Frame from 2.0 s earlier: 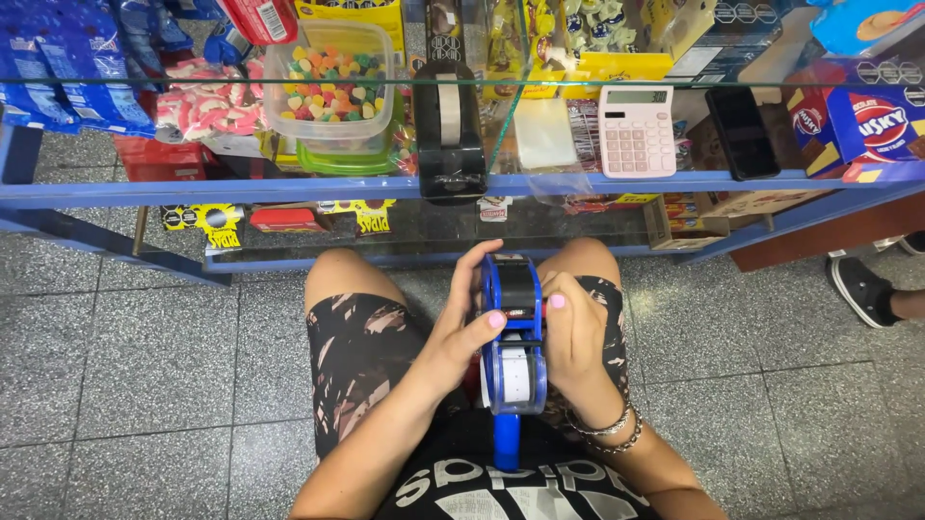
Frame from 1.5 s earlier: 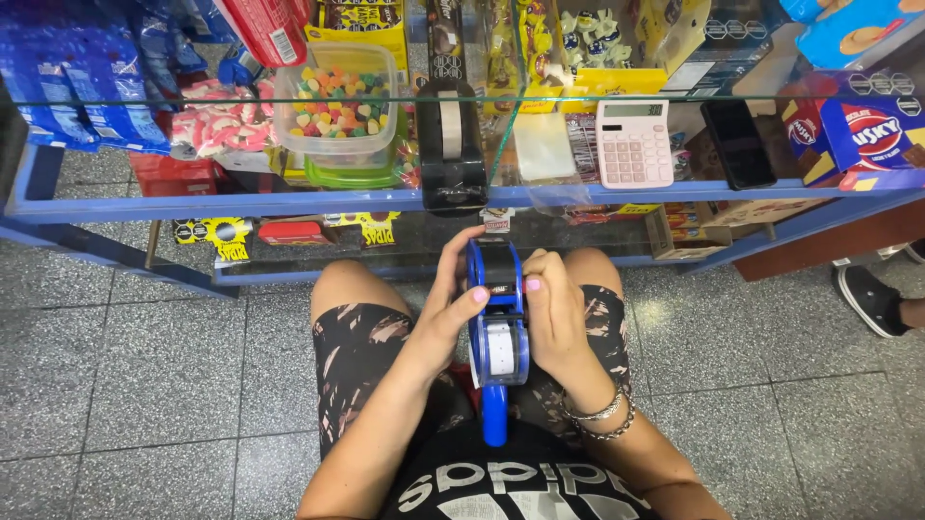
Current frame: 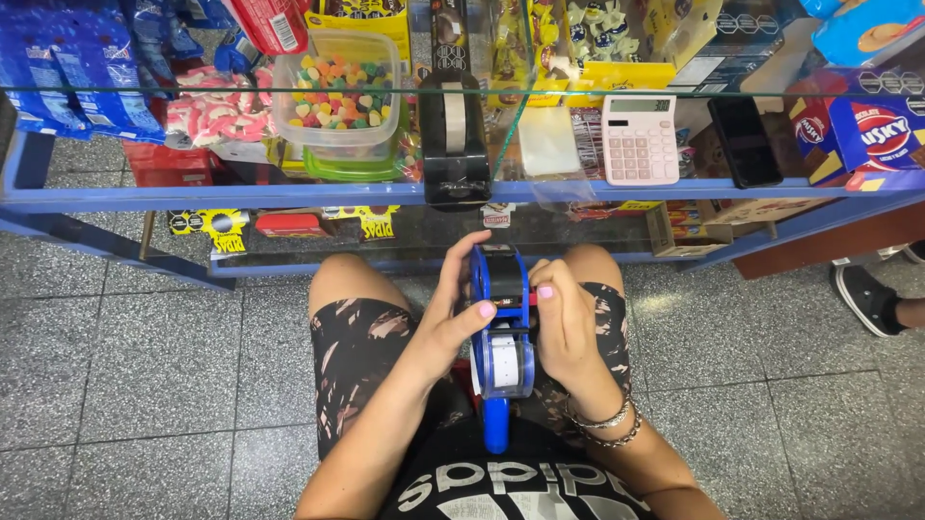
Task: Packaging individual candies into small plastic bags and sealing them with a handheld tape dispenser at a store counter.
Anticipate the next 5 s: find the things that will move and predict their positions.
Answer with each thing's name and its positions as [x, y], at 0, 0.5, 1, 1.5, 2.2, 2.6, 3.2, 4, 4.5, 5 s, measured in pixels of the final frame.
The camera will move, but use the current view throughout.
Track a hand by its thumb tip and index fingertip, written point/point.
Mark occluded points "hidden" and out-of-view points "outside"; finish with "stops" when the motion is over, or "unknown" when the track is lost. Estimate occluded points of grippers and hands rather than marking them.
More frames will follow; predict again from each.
left hand: [498, 308]/[488, 231] [498, 310]/[486, 231] [496, 311]/[485, 231] [494, 311]/[485, 231] [499, 313]/[487, 231] [502, 315]/[490, 232] [499, 313]/[489, 235] [510, 321]/[493, 234] [512, 325]/[490, 233] [495, 319]/[488, 239]
right hand: [554, 279]/[532, 300] [552, 282]/[529, 301] [551, 292]/[528, 298] [548, 296]/[528, 295] [552, 291]/[526, 303] [553, 292]/[527, 310] [554, 291]/[530, 311] [540, 275]/[548, 335] [535, 275]/[552, 345] [542, 287]/[534, 318]

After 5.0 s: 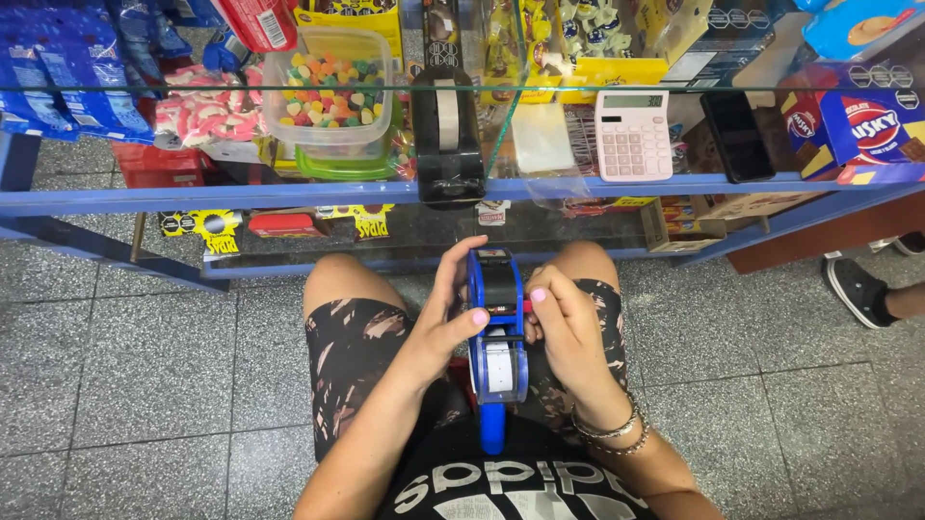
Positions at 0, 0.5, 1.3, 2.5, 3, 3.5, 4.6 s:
blue price label gun: [496, 322] [495, 321] [451, 282] [501, 294] [516, 291] [528, 299] [496, 312]
small bag of pink and white candy: hidden hidden hidden [282, 206] [429, 274] [430, 268] [403, 261]
left hand: [491, 316]/[483, 236] [489, 318]/[481, 237] [461, 293]/[399, 215] [283, 206]/[291, 194] [418, 292]/[433, 280] [421, 267]/[419, 248] [380, 251]/[389, 235]
right hand: [538, 283]/[530, 314] [538, 286]/[528, 313] [495, 348]/[481, 313] [476, 338]/[470, 330] [483, 330]/[477, 317] [491, 334]/[488, 325] [494, 357]/[498, 331]

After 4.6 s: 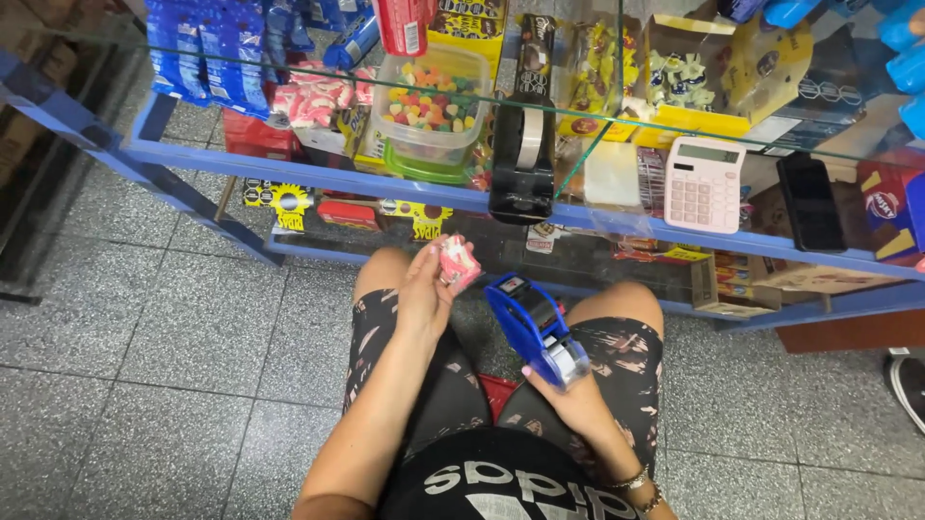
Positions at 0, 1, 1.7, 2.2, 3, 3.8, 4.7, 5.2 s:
blue price label gun: [535, 329] [637, 285] [651, 291] [663, 292] [656, 287] [577, 313] [564, 311] [541, 332]
small bag of pink and white candy: [457, 263] [529, 333] [549, 334] [556, 325] [549, 329] [356, 154] [360, 140] [362, 133]
small bag of pink and white candy: hidden hidden hidden hidden hidden hidden [321, 113] [446, 248]
left hand: [438, 249]/[448, 237] [523, 346]/[535, 283] [550, 344]/[548, 327] [552, 351]/[551, 347] [546, 338]/[525, 301] [364, 154]/[353, 141] [327, 111]/[323, 107] [426, 238]/[445, 228]
right hand: [526, 371]/[532, 348] [562, 321]/[562, 310] [562, 323]/[571, 315] [571, 317]/[585, 308] [564, 322]/[577, 309] [535, 345]/[537, 341] [527, 342]/[524, 338] [511, 367]/[515, 345]

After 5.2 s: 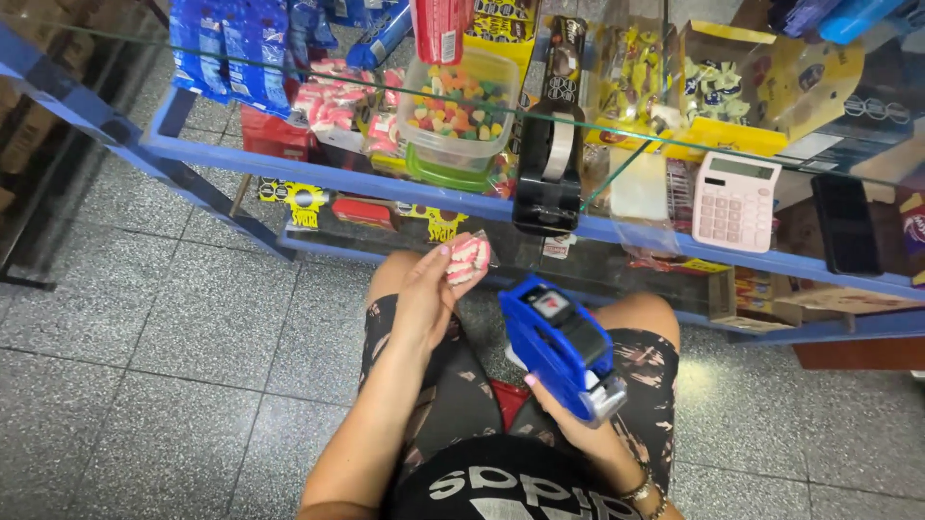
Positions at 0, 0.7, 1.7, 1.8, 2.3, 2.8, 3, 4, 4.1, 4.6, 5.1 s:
blue price label gun: [561, 348] [543, 348] [560, 337] [558, 334] [559, 350] [534, 326] [576, 360] [567, 369] [569, 371] [576, 360] [574, 339]
small bag of pink and white candy: [467, 259] [486, 267] hidden hidden hidden hidden hidden hidden hidden hidden hidden
small bag of pink and white candy: hidden hidden hidden hidden [380, 175] hidden hidden [508, 295] [506, 294] [438, 247] [356, 143]
left hand: [447, 248]/[466, 237] [462, 256]/[487, 242] [326, 107]/[304, 115] [337, 115]/[311, 118] [378, 169]/[380, 159] [491, 352]/[492, 352] [506, 404]/[502, 391] [495, 290]/[516, 276] [488, 284]/[511, 272] [436, 235]/[446, 226] [328, 92]/[326, 98]
right hand: [529, 383]/[533, 360] [529, 391]/[533, 379] [544, 379]/[542, 381] [542, 377]/[540, 381] [541, 386]/[535, 374] [516, 386]/[536, 372] [538, 398]/[555, 386] [544, 413]/[541, 390] [550, 424]/[548, 409] [558, 401]/[555, 416] [556, 379]/[549, 395]

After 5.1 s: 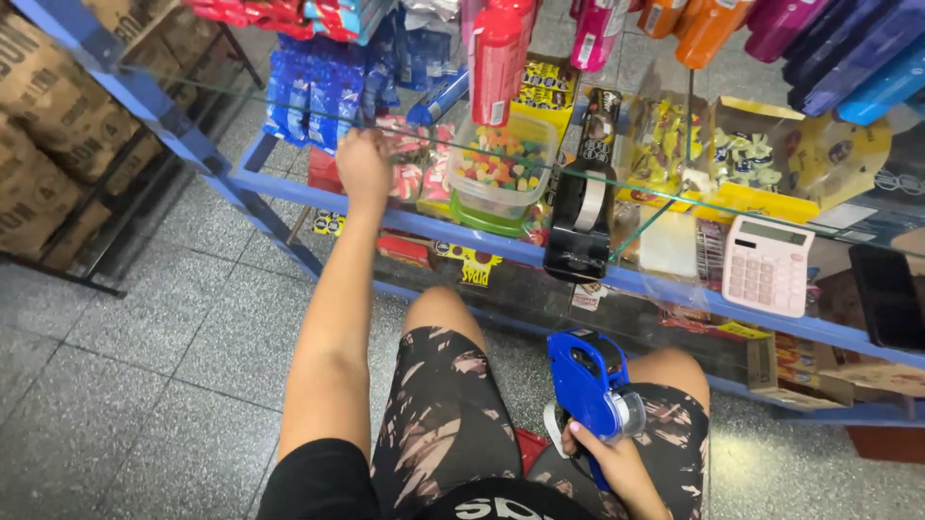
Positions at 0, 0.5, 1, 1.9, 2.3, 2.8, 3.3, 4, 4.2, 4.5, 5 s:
blue price label gun: [591, 384] [593, 375] [580, 384] [554, 404] [565, 413] [576, 399] [585, 392] [582, 397] [578, 393] [559, 384] [554, 405]
small bag of pink and white candy: hidden hidden [397, 232] [525, 333] [502, 325] [374, 168] stops
small bag of pink and white candy: hidden hidden hidden hidden hidden hidden hidden [449, 223] [478, 299] [502, 319] [499, 311]
left hand: [384, 142]/[382, 147] [401, 153]/[372, 154] [403, 222]/[400, 209] [516, 322]/[539, 331] [502, 315]/[516, 318] [378, 163]/[376, 159] [412, 142]/[405, 140] [437, 207]/[441, 194] [456, 276]/[476, 267] [488, 301]/[510, 289] [483, 293]/[497, 283]
right hand: [572, 423]/[564, 438] [572, 412]/[563, 425] [559, 423]/[555, 432] [548, 446]/[556, 418] [559, 459]/[567, 442] [563, 444]/[563, 441] [568, 434]/[564, 438] [558, 434]/[548, 428] [547, 427]/[553, 429] [535, 427]/[530, 418] [549, 454]/[555, 436]

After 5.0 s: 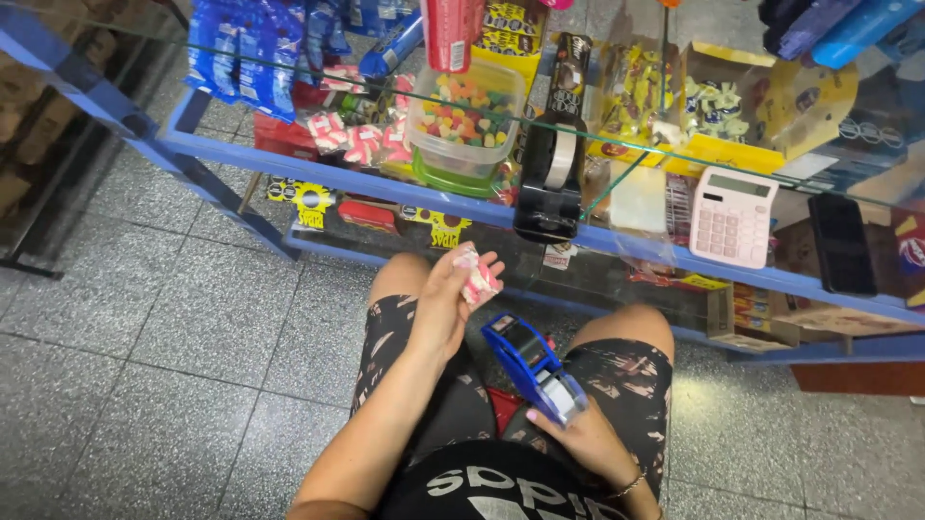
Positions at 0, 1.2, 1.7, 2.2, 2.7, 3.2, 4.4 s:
blue price label gun: [533, 367] [559, 338] [556, 350] [529, 346] [521, 340] [543, 352] [552, 335]
small bag of pink and white candy: hidden hidden [388, 169] [468, 264] [465, 265] [379, 166] hidden
left hand: [459, 259]/[473, 247] [364, 88]/[356, 93] [396, 184]/[389, 155] [455, 262]/[463, 255] [451, 259]/[465, 243] [376, 171]/[370, 163] [382, 92]/[369, 91]
right hand: [530, 414]/[535, 396] [543, 380]/[533, 388] [539, 392]/[530, 393] [512, 387]/[513, 377] [513, 395]/[516, 410] [531, 398]/[525, 400] [534, 374]/[526, 385]

